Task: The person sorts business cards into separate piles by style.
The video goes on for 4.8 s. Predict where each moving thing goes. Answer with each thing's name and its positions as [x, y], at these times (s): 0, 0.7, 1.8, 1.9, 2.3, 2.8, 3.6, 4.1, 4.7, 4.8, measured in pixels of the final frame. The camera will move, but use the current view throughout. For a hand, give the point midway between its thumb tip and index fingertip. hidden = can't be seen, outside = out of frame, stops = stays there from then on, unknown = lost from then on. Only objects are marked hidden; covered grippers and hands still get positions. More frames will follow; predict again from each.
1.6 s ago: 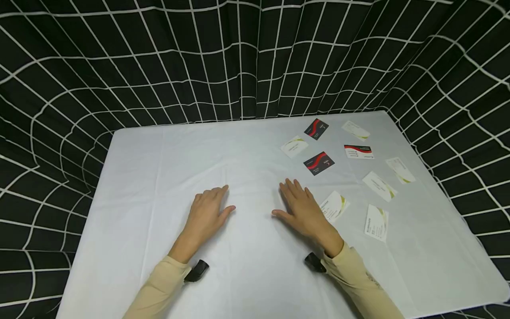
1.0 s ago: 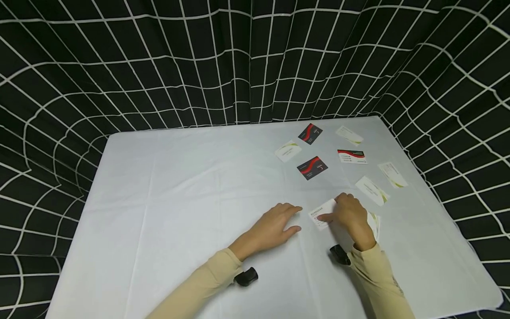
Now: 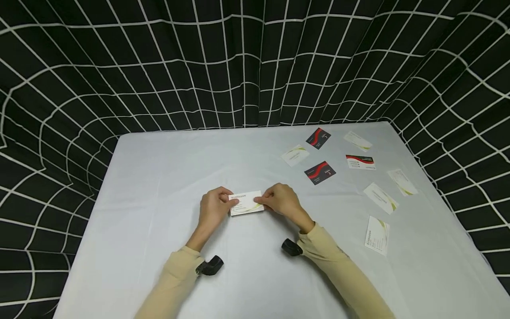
white business card with gold swoosh: [246, 203] [224, 195] [226, 194] [226, 194] [226, 194] [226, 194] hidden hidden hidden hidden
white business card with gold swoosh: [377, 235] [377, 235] [377, 235] [377, 235] [376, 234] [332, 209] [223, 191] [224, 194] [229, 195] [229, 195]
left hand: [241, 198] [219, 190] [300, 208] [318, 213] [354, 221] [327, 208] [220, 190] [217, 190] [219, 186] [227, 184]
right hand: [264, 202] [243, 195] unknown

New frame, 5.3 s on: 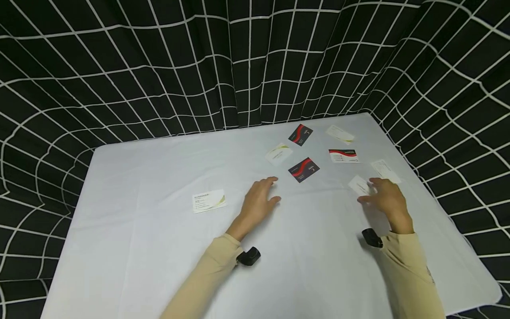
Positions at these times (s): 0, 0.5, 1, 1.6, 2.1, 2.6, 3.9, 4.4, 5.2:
white business card with gold swoosh: [362, 187] [353, 193] [349, 196] [258, 187] [206, 198] [206, 200] [208, 202] [208, 202] hidden
white business card with gold swoosh: [280, 154] [280, 154] [280, 154] [280, 154] [280, 154] [280, 154] [274, 156] [264, 173] [199, 201]
left hand: [283, 188] [339, 189] [347, 192] [257, 181] [203, 193] [202, 195] [276, 162] [260, 169] [198, 200]
right hand: [366, 190] [364, 193] [353, 192] [276, 186] [227, 196] [227, 198] [282, 155] [281, 171] [224, 197]

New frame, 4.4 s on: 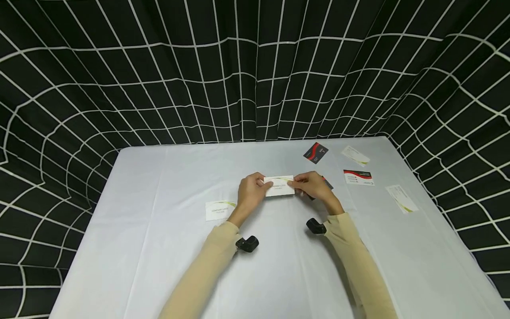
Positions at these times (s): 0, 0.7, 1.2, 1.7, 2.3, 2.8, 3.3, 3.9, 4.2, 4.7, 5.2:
white business card with gold swoosh: [279, 186] [216, 209] [213, 211] [228, 209] [228, 209] [228, 209] [228, 209] [228, 209] hidden hidden hidden
white business card with gold swoosh: [402, 198] [402, 198] [402, 198] [402, 198] [402, 198] [398, 199] [354, 222] [281, 207] [238, 206] [220, 206] [222, 208]
left hand: [274, 182] [212, 207] [212, 213] [240, 211] [314, 220] [355, 219] [351, 210] [276, 203] [232, 207] [212, 208] [214, 210]
right hand: [295, 185] [237, 207] [239, 209] [255, 204] [391, 190] [405, 203] [356, 219] [297, 205] [257, 205] [238, 203] [240, 204]

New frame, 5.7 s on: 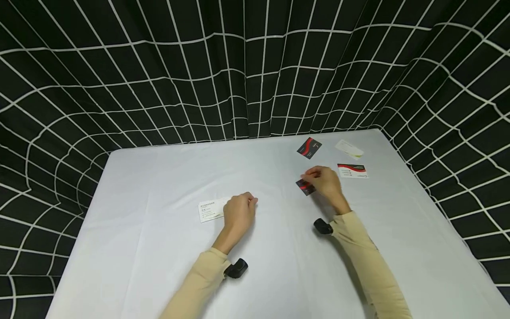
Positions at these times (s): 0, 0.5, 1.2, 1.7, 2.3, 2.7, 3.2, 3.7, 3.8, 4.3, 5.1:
white business card with gold swoosh: [350, 149] [349, 149] [325, 164] [282, 181] [218, 202] [212, 207] [217, 209] stops
dark business card with red wave: [308, 185] [308, 185] [308, 185] [308, 185] [308, 185] [308, 185] [308, 185] [310, 183] [310, 184] [304, 191] [268, 202]
left hand: [260, 201] [306, 186] [315, 162] [278, 175] [214, 194] [207, 201] [221, 199] [285, 191] [293, 189] [302, 188] [265, 194]
right hand: [309, 175] [360, 152] [335, 165] [299, 180] [240, 197] [234, 202] [241, 198] [318, 180] [321, 182] [312, 182] [285, 196]

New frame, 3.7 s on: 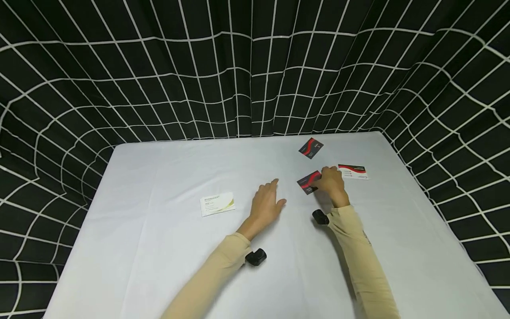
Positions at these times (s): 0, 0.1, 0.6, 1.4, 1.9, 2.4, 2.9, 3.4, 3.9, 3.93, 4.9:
dark business card with red wave: [311, 183] [311, 183] [305, 190] [270, 199] [270, 199] [280, 202] [280, 202] [280, 202] [280, 202] [280, 202] hidden
white business card with red and black band: [353, 172] [353, 172] [353, 172] [353, 172] [353, 172] [353, 172] [344, 174] [323, 191] [283, 195] [280, 195] [275, 196]
left hand: [286, 190] [294, 187] [304, 187] [267, 192] [266, 195] [291, 194] [325, 191] [318, 191] [277, 188] [274, 188] [267, 198]
right hand: [319, 179] [322, 182] [313, 182] [287, 194] [286, 196] [342, 175] [358, 173] [328, 187] [298, 198] [295, 198] [288, 200]

